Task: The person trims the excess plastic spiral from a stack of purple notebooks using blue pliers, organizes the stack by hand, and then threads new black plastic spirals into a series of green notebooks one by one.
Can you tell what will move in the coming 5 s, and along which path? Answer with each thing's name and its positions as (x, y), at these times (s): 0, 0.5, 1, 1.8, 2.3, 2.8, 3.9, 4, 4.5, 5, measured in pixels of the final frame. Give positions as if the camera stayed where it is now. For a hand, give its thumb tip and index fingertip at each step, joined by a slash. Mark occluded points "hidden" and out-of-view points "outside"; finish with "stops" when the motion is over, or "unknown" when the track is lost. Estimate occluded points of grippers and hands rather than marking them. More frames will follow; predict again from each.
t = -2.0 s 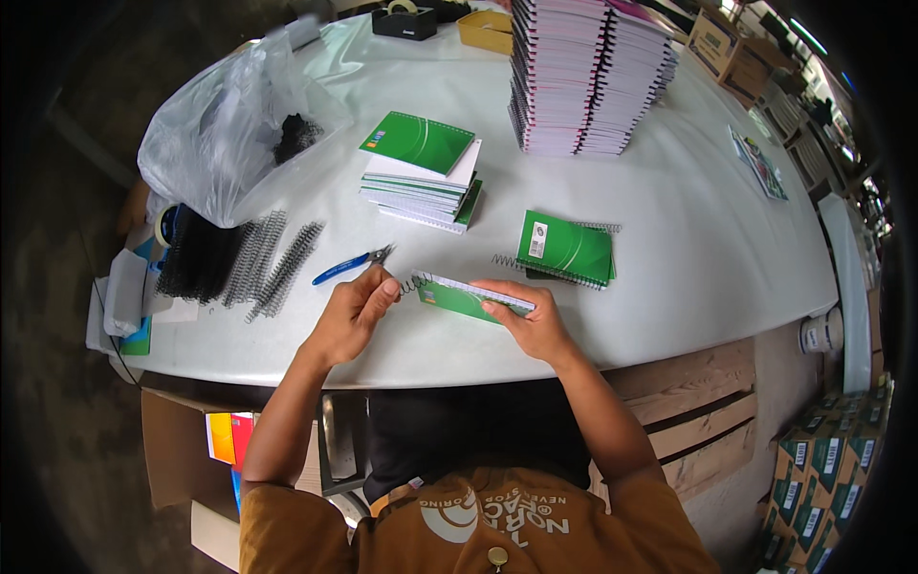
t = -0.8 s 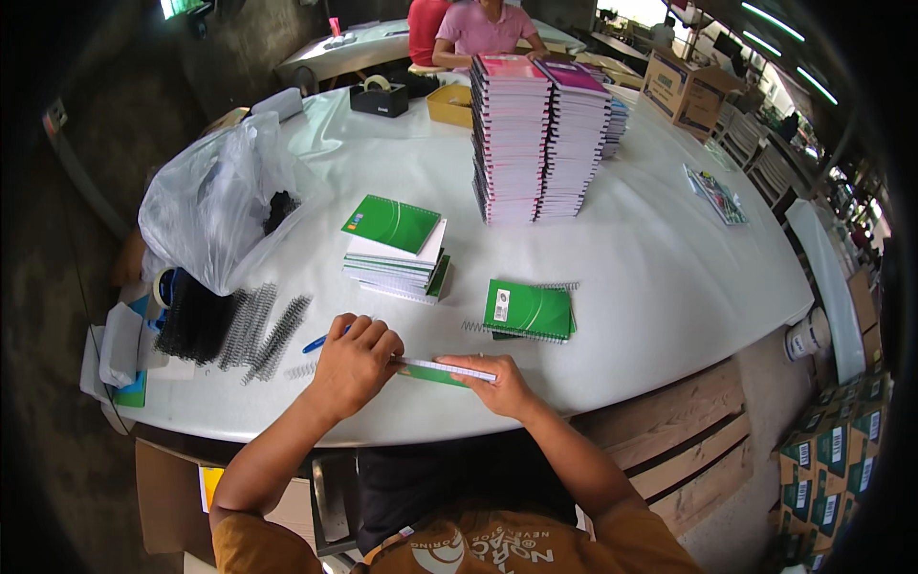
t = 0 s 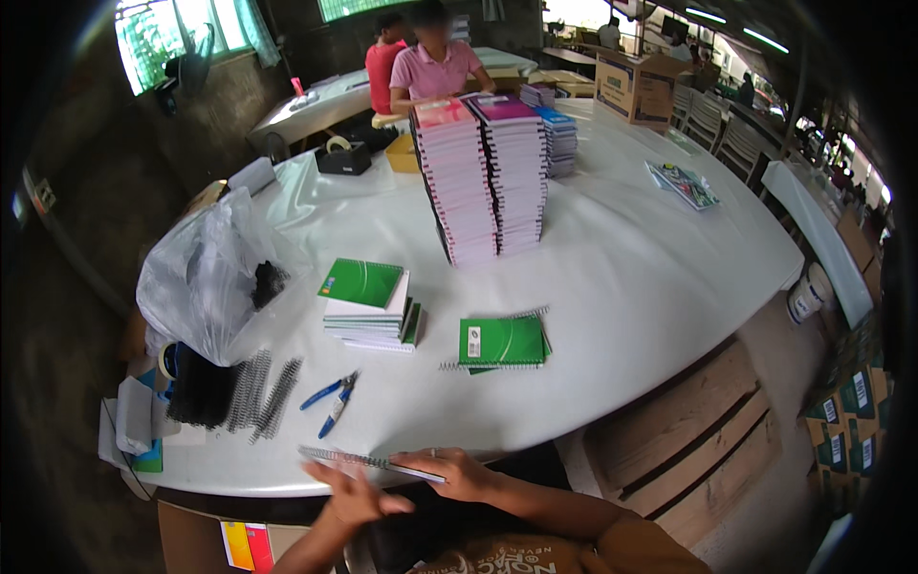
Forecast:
green notebook: (402, 469) (397, 451) (400, 438) (458, 376) (502, 337) (507, 339) (496, 327) stops
green notebook: (360, 283) (360, 283) (360, 283) (360, 283) (360, 283) (360, 283) (369, 318) (367, 308) (367, 292) (373, 289)
black plastic spiral: (351, 458) (367, 440) (383, 436) (460, 352) (502, 312) (503, 312) (495, 308) stops
left hand: (417, 510)/(358, 457) (445, 512)/(403, 457) (424, 451)/(426, 425) (444, 393)/(403, 340) (489, 371)/(462, 332) (490, 381)/(477, 367) (380, 340)/(383, 327) (383, 339)/(384, 321) (377, 293)/(372, 291) (375, 291)/(375, 293)
right hand: (415, 472)/(391, 456) (409, 465)/(394, 426) (420, 442)/(413, 391) (481, 379)/(484, 344) (528, 367)/(550, 329) (530, 366)/(548, 328) (480, 358)/(468, 348) (455, 336)/(441, 332) (412, 266)/(401, 277) (386, 251)/(409, 273)

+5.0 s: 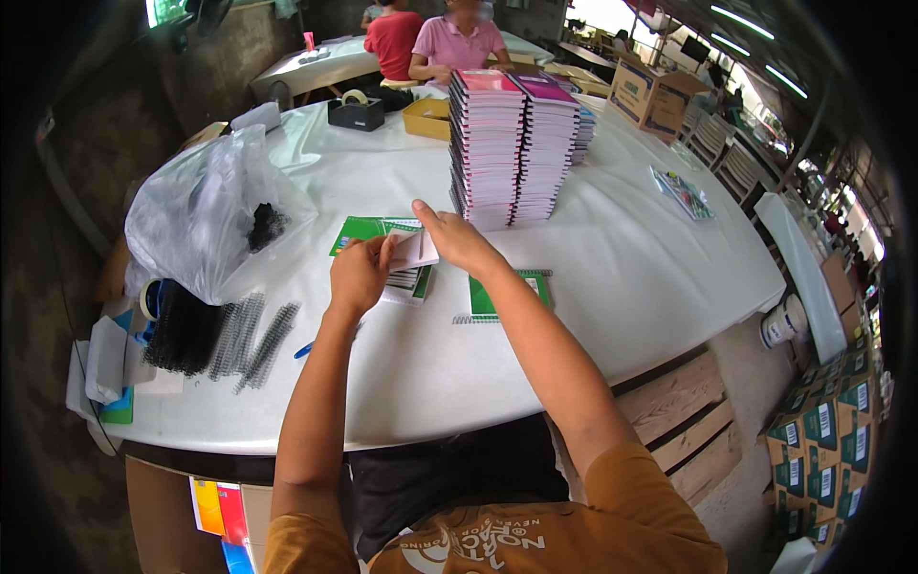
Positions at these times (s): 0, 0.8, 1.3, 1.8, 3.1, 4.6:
green notebook: (384, 241) (372, 243) (374, 244) (377, 243) (406, 368) (383, 381)
black plastic spiral: hidden hidden hidden hidden (273, 331) (330, 364)
left hand: (390, 242)/(386, 244) (390, 242)/(387, 245) (387, 241)/(384, 244) (407, 269)/(389, 239) (272, 336)/(261, 331) (345, 387)/(330, 346)
right hand: (410, 202)/(422, 230) (376, 216)/(417, 217) (371, 197)/(402, 212) (376, 195)/(407, 199) (420, 374)/(408, 357) (406, 389)/(386, 370)

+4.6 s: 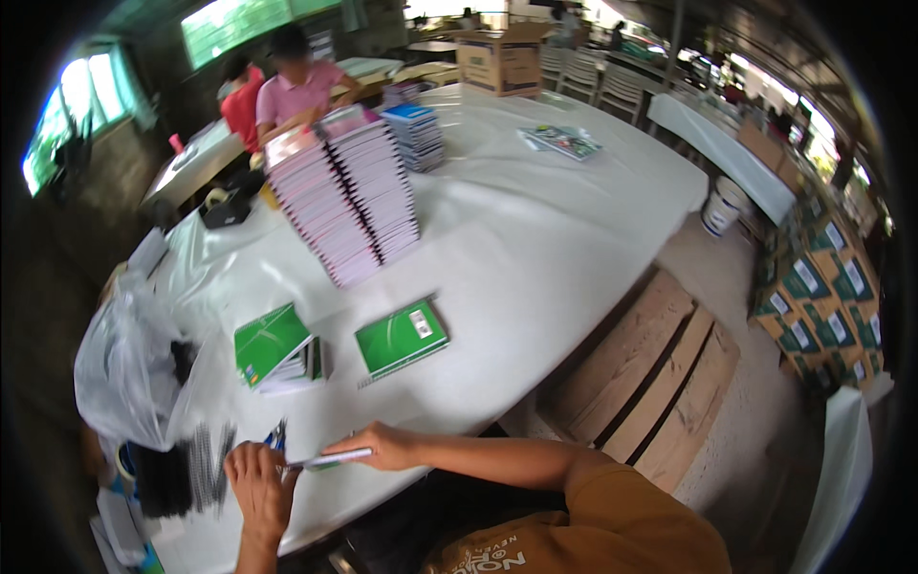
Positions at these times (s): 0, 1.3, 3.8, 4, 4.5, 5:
green notebook: (330, 459) (344, 483) (406, 334) stops
green notebook: (273, 346) (273, 346) (273, 346) (289, 356) (349, 433) (346, 435)
black plastic spiral: (273, 465) (309, 480) (408, 362) stops
left hand: (299, 478)/(268, 448) (409, 531)/(346, 489) (362, 365)/(335, 339) (311, 378)/(299, 362) (339, 454)/(329, 436) (212, 444)/(211, 447)
right hand: (351, 460)/(325, 451) (356, 493)/(331, 474) (447, 344)/(453, 300) (414, 357)/(406, 342) (360, 430)/(342, 418) (364, 435)/(345, 426)

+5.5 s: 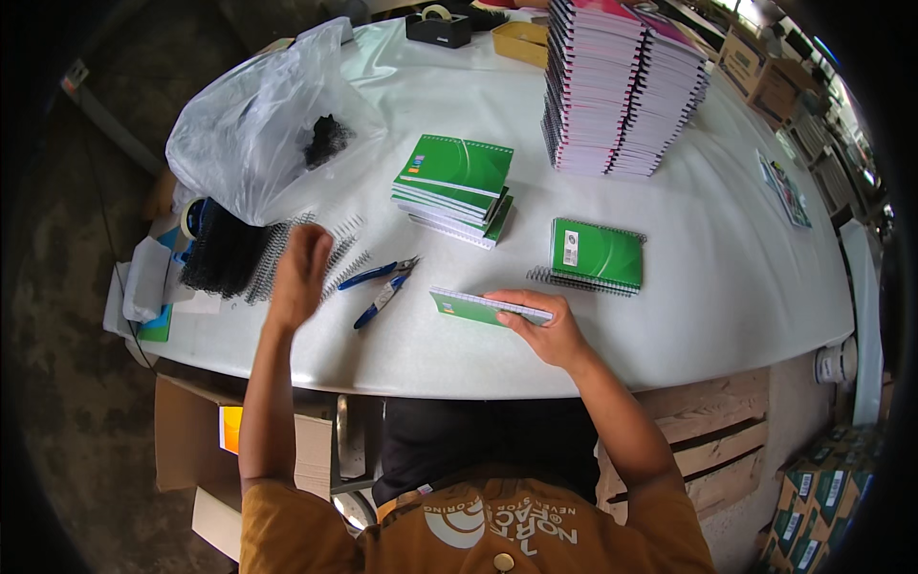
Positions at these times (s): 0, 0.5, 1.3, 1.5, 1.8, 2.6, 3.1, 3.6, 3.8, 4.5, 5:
green notebook: (489, 309) (491, 308) (462, 326) (456, 345) (433, 359) (427, 358) (439, 330) (444, 329) (445, 329) (639, 178) (592, 251)
black plastic spiral: (327, 247) (397, 296) (393, 307) (383, 313) (379, 332) (390, 336) (425, 317) (434, 324) (436, 323) (651, 171) (604, 227)
left hand: (330, 248)/(329, 242) (411, 280)/(412, 312) (413, 322)/(411, 308) (412, 336)/(407, 291) (424, 395)/(383, 342) (436, 394)/(390, 334) (475, 410)/(467, 346) (485, 352)/(498, 333) (488, 351)/(502, 336) (597, 234)/(609, 208) (579, 289)/(559, 253)
right hand: (499, 317)/(489, 297) (501, 317)/(491, 296) (473, 339)/(461, 315) (471, 356)/(459, 331) (459, 377)/(442, 347) (441, 379)/(429, 345) (451, 360)/(457, 312) (463, 345)/(478, 303) (464, 343)/(477, 303) (679, 261)/(677, 249) (634, 255)/(635, 239)

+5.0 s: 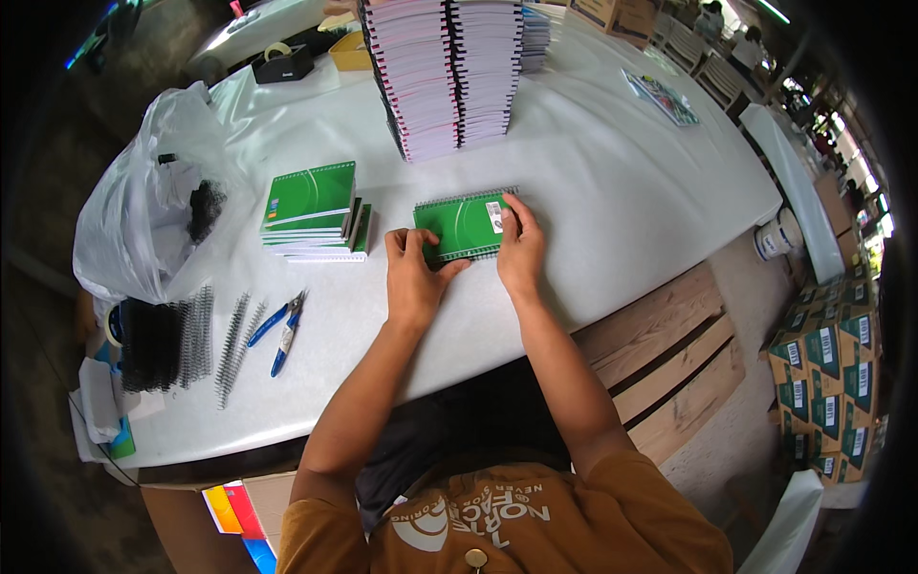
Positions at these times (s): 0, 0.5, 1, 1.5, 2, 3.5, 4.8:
green notebook: hidden hidden (351, 260) (369, 297) (376, 312) (384, 358) (343, 413)
green notebook: (310, 192) (310, 192) (351, 300) (396, 338) stops
black plastic spiral: hidden hidden hidden hidden (211, 325) (289, 356) (282, 395)
left hand: (462, 265)/(430, 240) (422, 242)/(403, 203) (383, 341)/(385, 304) (285, 318)/(265, 305) (229, 335)/(221, 326) (340, 358)/(324, 317) (406, 461)/(343, 398)
right hand: (508, 212)/(505, 198) (512, 215)/(530, 190) (380, 270)/(365, 271) (394, 299)/(383, 288) (412, 301)/(395, 285) (401, 355)/(377, 338) (356, 420)/(332, 395)

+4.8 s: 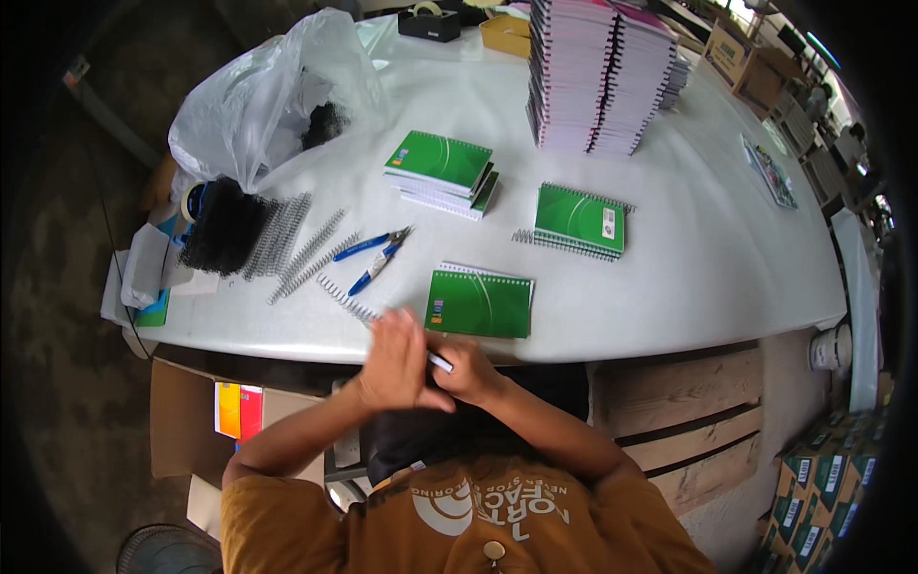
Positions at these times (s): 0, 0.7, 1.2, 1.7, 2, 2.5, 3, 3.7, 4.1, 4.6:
green notebook: (417, 349) (402, 335) (408, 344) (587, 228) (578, 214) stops
green notebook: (479, 303) (479, 303) (479, 303) (479, 303) (479, 303) (479, 303) (498, 369) (475, 292) (470, 289) (476, 283)
black plastic spiral: (361, 311) (375, 328) (382, 338) (582, 217) (567, 239) stops
black plastic spiral: hidden hidden hidden hidden hidden hidden hidden hidden (286, 224) (390, 270)
left hand: (447, 421)/(419, 337) (432, 358)/(437, 331) (428, 343)/(433, 321) (542, 228)/(548, 201) (543, 244)/(529, 210) (535, 250)/(530, 208) (457, 358)/(474, 298) (360, 253)/(360, 231) (306, 219)/(297, 218) (404, 261)/(396, 277)
right hand: (419, 364)/(407, 330) (414, 345)/(413, 321) (417, 349)/(415, 319) (623, 244)/(620, 223) (601, 248)/(620, 219) (593, 256)/(623, 221) (533, 363)/(520, 368) (484, 302)/(478, 281) (483, 297)/(470, 274) (486, 290)/(477, 269)

